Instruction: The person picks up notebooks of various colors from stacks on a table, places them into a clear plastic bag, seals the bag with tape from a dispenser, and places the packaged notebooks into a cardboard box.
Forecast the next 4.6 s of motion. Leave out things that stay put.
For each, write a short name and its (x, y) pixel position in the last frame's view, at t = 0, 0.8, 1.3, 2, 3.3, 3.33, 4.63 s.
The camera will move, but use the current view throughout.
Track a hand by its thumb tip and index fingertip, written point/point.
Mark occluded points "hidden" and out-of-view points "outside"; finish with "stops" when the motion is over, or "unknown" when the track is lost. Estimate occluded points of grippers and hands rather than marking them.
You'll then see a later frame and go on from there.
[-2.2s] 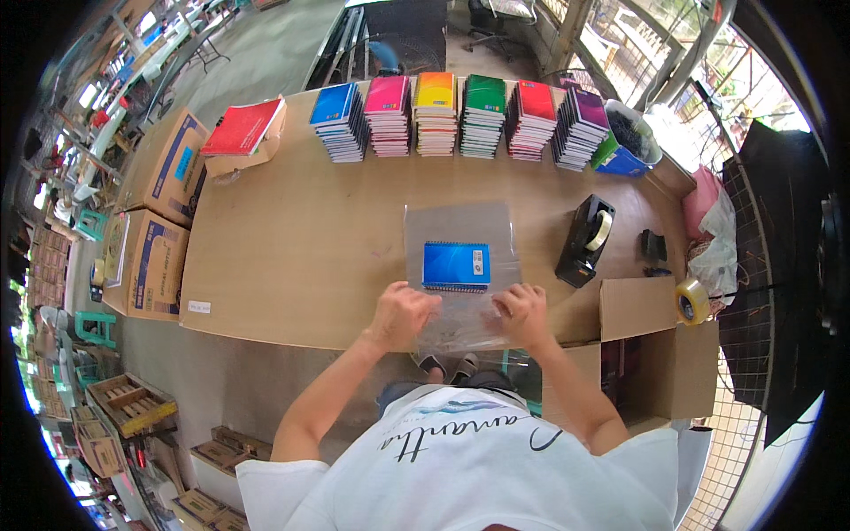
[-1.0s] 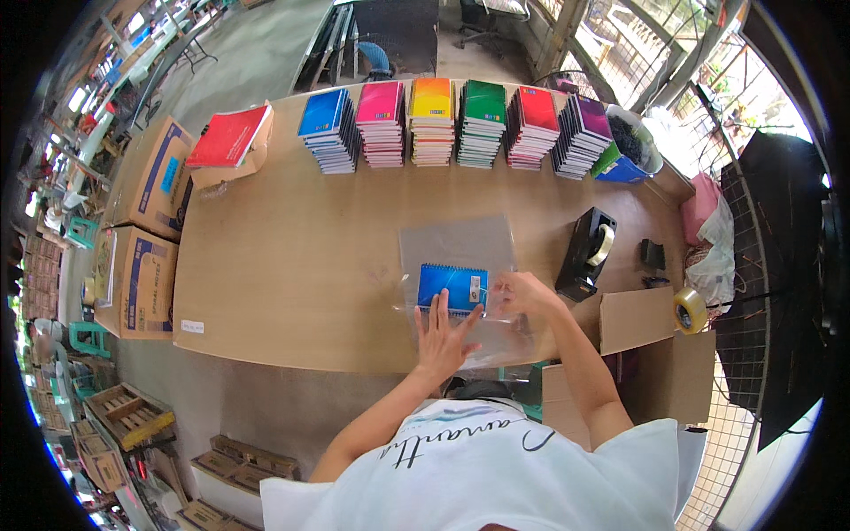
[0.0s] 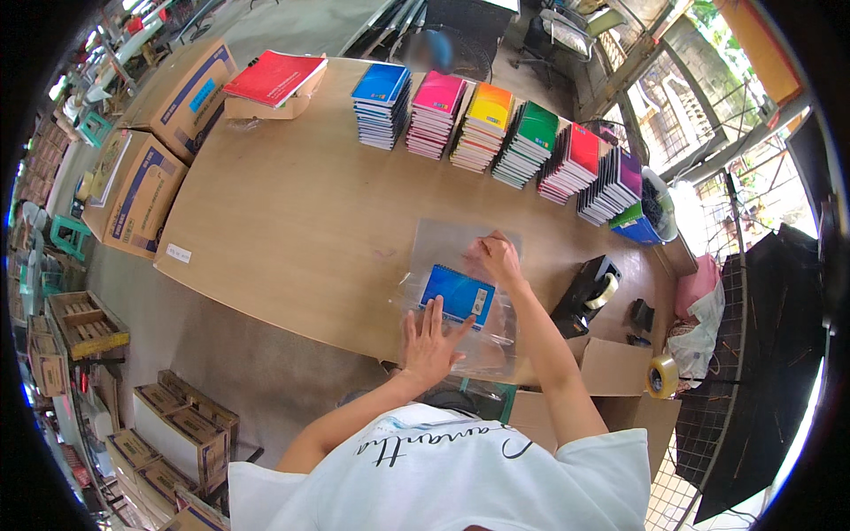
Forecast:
left hand: (460, 355)/(473, 317) (459, 359)/(473, 323) (458, 359)/(472, 322) (456, 355)/(470, 319) (467, 342)/(456, 299) (467, 343)/(457, 298) (438, 319)/(446, 311)
right hand: (471, 244)/(473, 248) (443, 261)/(458, 271) (475, 250)/(477, 244) (484, 247)/(485, 240) (456, 315)/(452, 310) (456, 315)/(452, 310) (504, 373)/(506, 362)

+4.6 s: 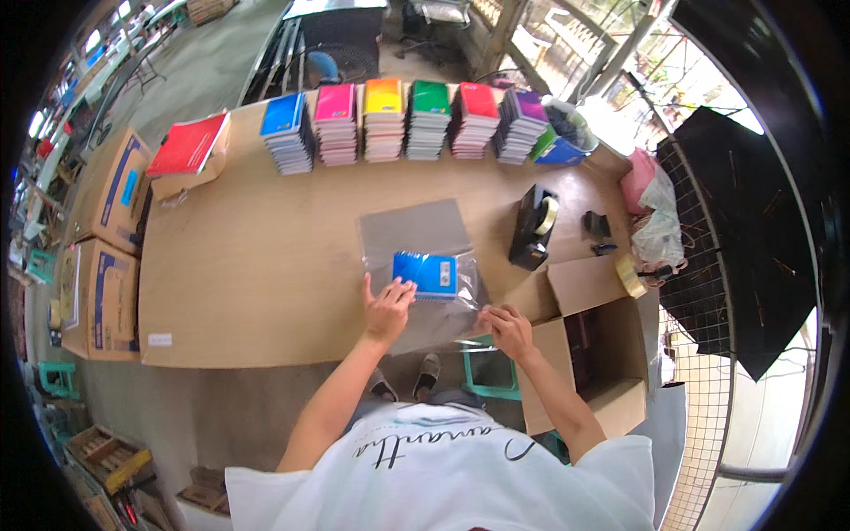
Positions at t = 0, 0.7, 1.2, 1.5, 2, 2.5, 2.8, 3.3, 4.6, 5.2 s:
stack of spiral notebooks with blue cover: (425, 276) (425, 276) (425, 276) (425, 276) (425, 276) (425, 276) (419, 275) (444, 289) stops
clear plastic wrapping sheet: (428, 284) (425, 281) (426, 281) (425, 281) (422, 278) (424, 276) (419, 274) (446, 295) stops
left hand: (409, 299)/(412, 289) (409, 300)/(411, 290) (414, 300)/(415, 288) (429, 314)/(434, 288) (425, 314)/(433, 288) (431, 320)/(415, 299) (435, 299)/(403, 277) (423, 315)/(398, 285) (444, 310)/(437, 292) (443, 285)/(420, 256)
right hand: (490, 325)/(487, 314) (525, 265)/(518, 271) (439, 292)/(478, 256) (440, 298)/(476, 263) (478, 297)/(488, 257) (451, 261)/(455, 247) (422, 283)/(420, 245) (477, 297)/(480, 258) (440, 281)/(452, 220) (456, 253)/(454, 231)

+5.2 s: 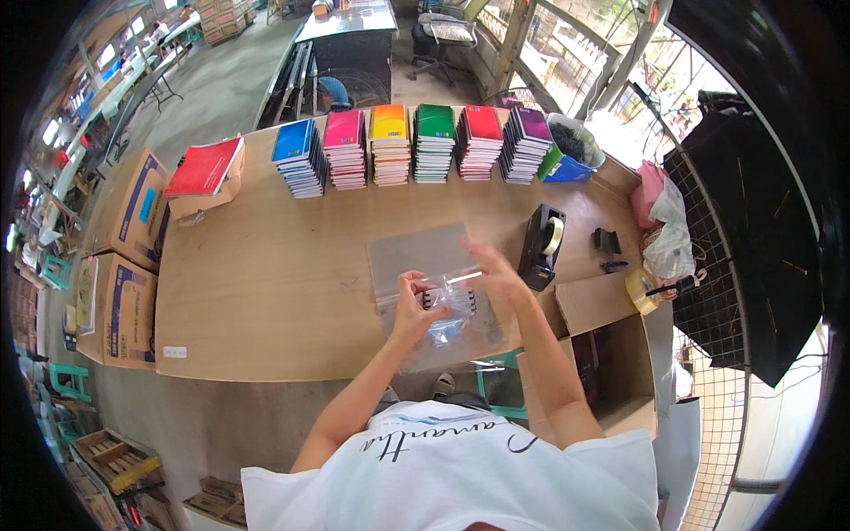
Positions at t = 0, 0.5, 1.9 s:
left hand: (448, 307)/(425, 279) (448, 306)/(432, 276) (417, 362)/(434, 311)
right hand: (459, 276)/(457, 254) (462, 283)/(460, 255) (477, 301)/(470, 294)

